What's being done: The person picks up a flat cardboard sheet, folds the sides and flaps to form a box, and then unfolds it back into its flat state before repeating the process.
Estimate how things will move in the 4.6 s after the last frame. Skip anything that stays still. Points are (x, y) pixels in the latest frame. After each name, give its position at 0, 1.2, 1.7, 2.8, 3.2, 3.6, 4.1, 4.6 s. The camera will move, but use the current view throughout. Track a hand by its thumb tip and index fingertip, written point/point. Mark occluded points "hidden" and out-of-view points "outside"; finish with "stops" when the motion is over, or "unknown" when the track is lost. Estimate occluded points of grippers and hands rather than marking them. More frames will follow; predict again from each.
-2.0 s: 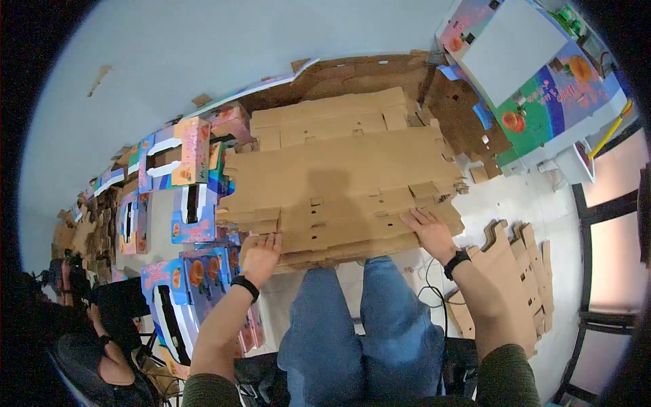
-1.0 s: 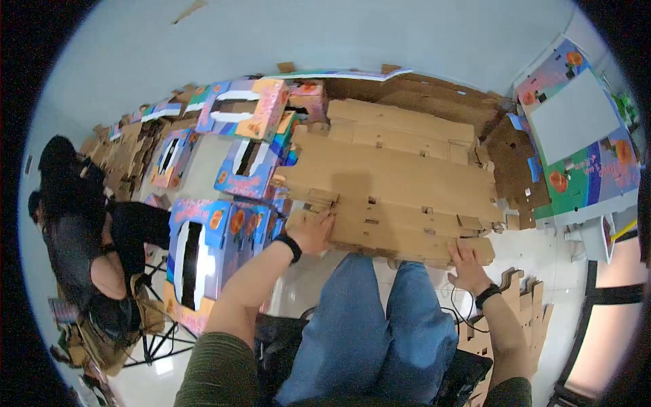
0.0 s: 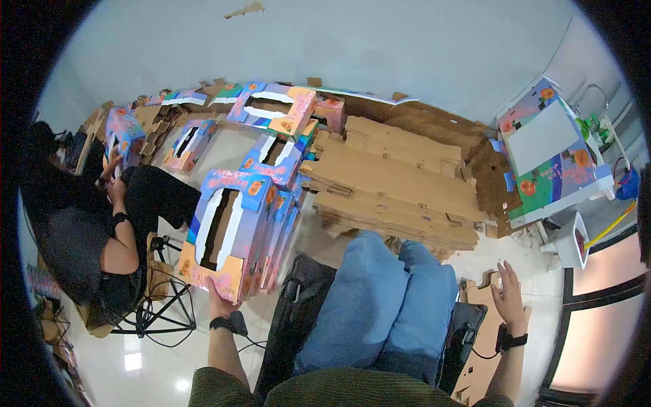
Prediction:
peach-print cardboard box: (222, 232) (398, 295) (406, 307) (409, 293) (410, 308) stops
left hand: (205, 277)/(224, 278) (280, 302)/(292, 288) (394, 376)/(412, 347) (425, 374)/(442, 340) (425, 377)/(446, 345) (358, 380)/(373, 352) (354, 372)/(361, 354) (358, 384)/(364, 375)
right hand: (495, 288)/(501, 265) (444, 375)/(458, 351) (432, 377)/(433, 363) (528, 349)/(524, 333) (466, 401)/(504, 398) (374, 385)/(391, 351) (373, 372)/(385, 339) (376, 375)/(385, 340)

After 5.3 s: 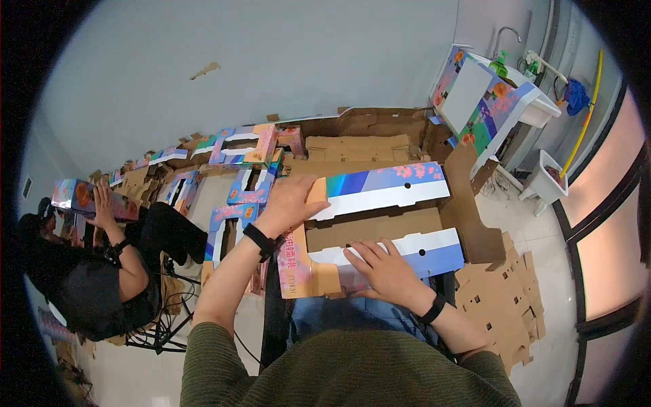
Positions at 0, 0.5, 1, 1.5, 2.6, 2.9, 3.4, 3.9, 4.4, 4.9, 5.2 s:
peach-print cardboard box: (371, 228) (365, 232) (364, 242) (359, 244) (360, 225) (361, 225) (357, 226) (355, 228) (340, 208) (370, 113) (362, 91)
left hand: (325, 205)/(315, 179) (274, 183)/(267, 153) (228, 203)/(231, 190) (213, 199)/(215, 193) (279, 186)/(278, 167) (285, 200)/(279, 180) (277, 341)/(287, 303) (257, 336)/(275, 306) (151, 240)/(170, 204) (169, 162)/(173, 152) (222, 122)/(211, 108)
right hand: (356, 294)/(349, 251) (361, 294)/(352, 247) (420, 296)/(414, 246) (412, 335)/(387, 319) (460, 300)/(469, 271) (465, 301)/(476, 271) (463, 313)/(463, 311) (458, 306)/(444, 292) (502, 182)/(486, 169) (478, 93)/(473, 80) (464, 91)/(454, 74)

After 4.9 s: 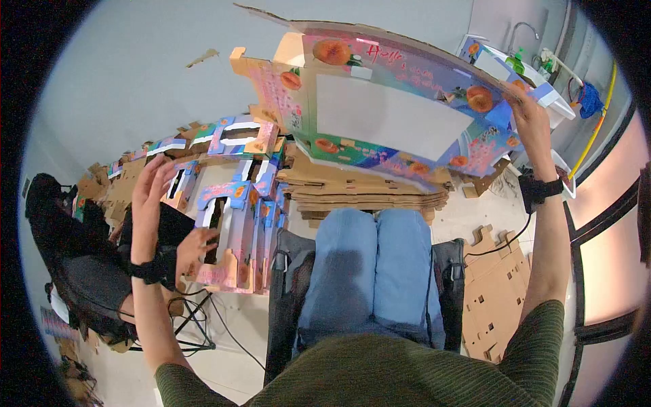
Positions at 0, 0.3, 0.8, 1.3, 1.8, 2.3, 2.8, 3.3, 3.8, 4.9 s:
peach-print cardboard box: (387, 110) (377, 84) (365, 152) (368, 146) (373, 120) (369, 157) (366, 156) (369, 156) (368, 163) (360, 160)
left hand: (158, 170)/(163, 156) (216, 120)/(204, 103) (303, 149)/(309, 125) (316, 180)/(322, 169) (312, 143)/(323, 126) (326, 204)/(323, 188) (328, 215)/(329, 187) (332, 211)/(333, 188) (309, 192)/(297, 186) (214, 211)/(205, 208)
right hand: (509, 99)/(505, 83) (492, 93)/(483, 74) (422, 178)/(411, 167) (424, 171)/(411, 161) (435, 146)/(423, 132) (410, 198)/(402, 188) (410, 205)/(401, 190) (408, 204)/(407, 193) (417, 190)/(424, 189) (450, 192)/(453, 172)

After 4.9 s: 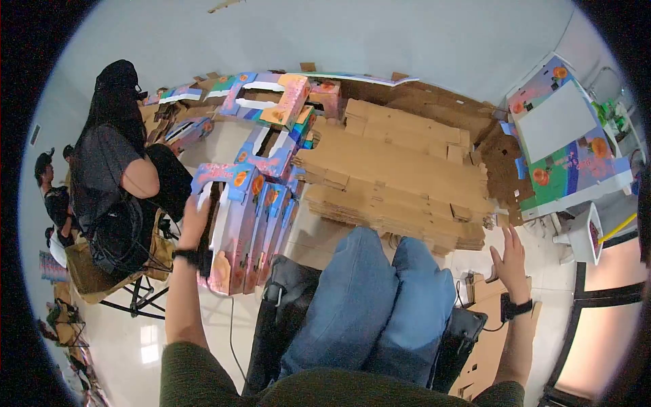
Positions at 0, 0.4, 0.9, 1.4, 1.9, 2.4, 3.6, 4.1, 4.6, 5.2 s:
peach-print cardboard box: (219, 224) (212, 225) (213, 223) (203, 220) (264, 201) (386, 344) (388, 332) (383, 335) (385, 302) (382, 338)
left hand: (207, 200)/(198, 193) (201, 271)/(212, 276) (209, 269)/(226, 270) (198, 253)/(211, 251) (192, 261)/(210, 245) (260, 312)/(245, 283) (390, 394)/(410, 368) (392, 393)/(411, 367) (395, 392)/(414, 369) (354, 401)/(372, 382)
right hand: (493, 250)/(505, 227) (508, 300)/(526, 280) (496, 319)/(515, 299) (498, 325)/(517, 306) (499, 346)/(521, 326) (404, 400)/(417, 377) outside outside (513, 370)/(525, 356) (377, 394)/(396, 371)

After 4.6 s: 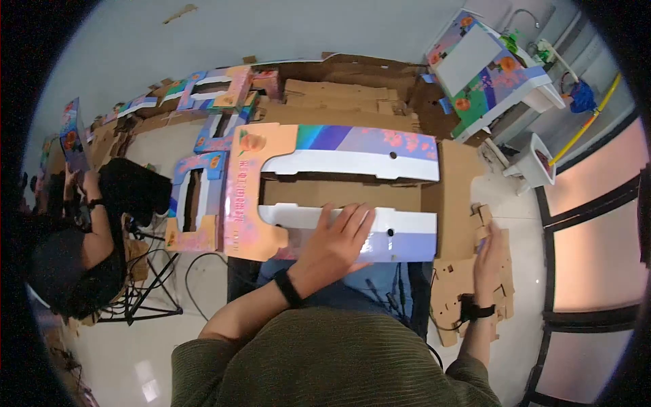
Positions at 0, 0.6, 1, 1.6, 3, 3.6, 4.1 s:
peach-print cardboard box: (336, 193) (335, 193) (336, 193) (343, 194) (326, 204) (337, 196) (344, 198)
left hand: (367, 263)/(370, 213) (329, 278)/(335, 233) (284, 261)/(281, 238) (292, 163)/(289, 127) (164, 181)/(179, 176) (195, 161)/(193, 133) (259, 168)/(249, 147)
right hand: (485, 240)/(490, 224) (349, 264)/(354, 218) (351, 267)/(353, 219) (356, 266)/(356, 220) (461, 226)/(462, 211) (492, 223)/(489, 204) (460, 261)/(457, 254)

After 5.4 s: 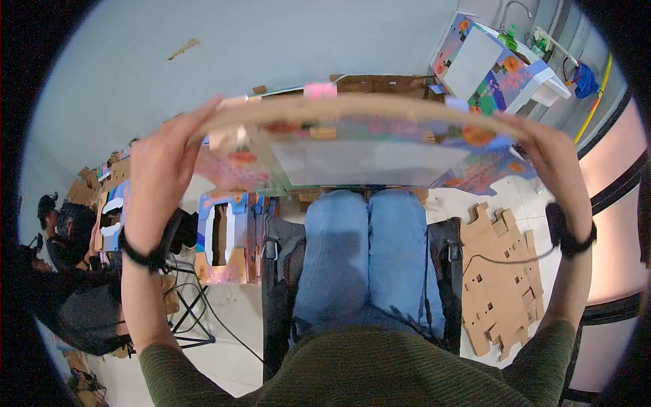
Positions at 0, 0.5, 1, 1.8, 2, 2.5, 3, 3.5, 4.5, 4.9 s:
peach-print cardboard box: (356, 142) (365, 59) (361, 146) (360, 144) (362, 144) (362, 145) (363, 131) (356, 147) stops
stack of flattened cardboard sheets: (366, 193) (366, 193) (366, 193) (366, 193) (371, 113) (369, 111) (365, 90) (356, 131) (358, 153) (355, 155)
left hand: (197, 138)/(215, 100) (241, 49)/(254, 21) (305, 167)/(313, 157) (299, 179)/(278, 174) (299, 179)/(294, 190) (299, 178)/(301, 184) (297, 162)/(301, 167) (314, 184)/(310, 187) (314, 200)/(301, 202) (301, 185)/(287, 183)
right hand: (517, 141)/(500, 117) (476, 56)/(457, 34) (414, 171)/(403, 160) (422, 177)/(439, 163) (427, 169)/(441, 187) (423, 166)/(424, 170) (426, 116)/(431, 120) (427, 180)/(422, 184) (418, 185)/(417, 190) (431, 167)/(444, 164)

